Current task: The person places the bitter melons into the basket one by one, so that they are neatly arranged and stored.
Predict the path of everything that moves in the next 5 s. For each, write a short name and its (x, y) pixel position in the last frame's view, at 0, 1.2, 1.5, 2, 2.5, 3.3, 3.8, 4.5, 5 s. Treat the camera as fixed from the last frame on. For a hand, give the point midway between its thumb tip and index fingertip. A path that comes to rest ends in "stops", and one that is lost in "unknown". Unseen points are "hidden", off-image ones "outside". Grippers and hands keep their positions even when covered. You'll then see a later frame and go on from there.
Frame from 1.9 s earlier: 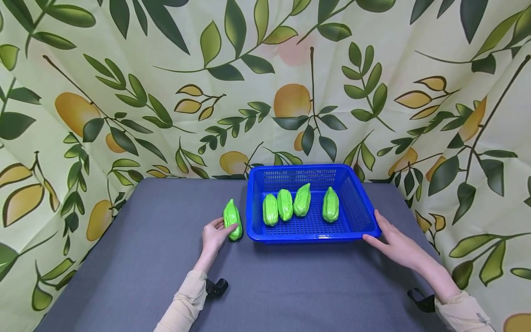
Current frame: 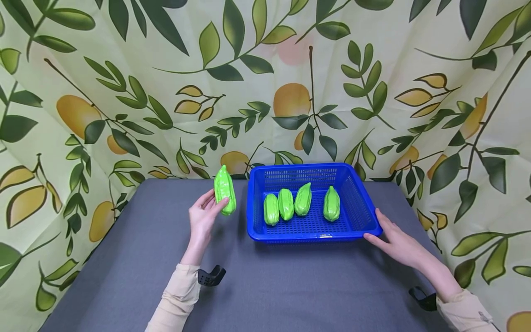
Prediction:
green bitter melon: (225, 191) (252, 174) (263, 169) (279, 160) (294, 153) (303, 144) (320, 164) (323, 183) (321, 189)
left hand: (222, 195) (250, 178) (261, 174) (278, 162) (293, 153) (305, 144) (323, 163) (324, 183) (324, 190)

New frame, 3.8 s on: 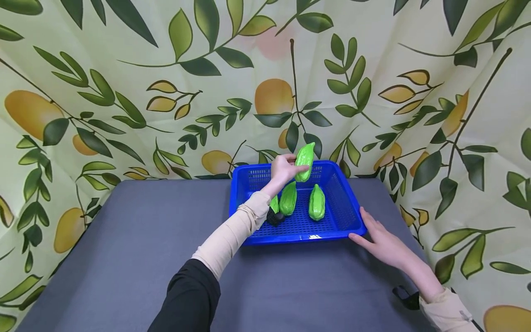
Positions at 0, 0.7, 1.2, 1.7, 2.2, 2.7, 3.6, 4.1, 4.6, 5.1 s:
green bitter melon: (304, 163) (307, 183) (305, 189) (303, 191) (305, 193) (307, 198) stops
left hand: (308, 162) (309, 182) (309, 189) (307, 193) (308, 195) (308, 191) (314, 183) (305, 178) (285, 174) (271, 173)

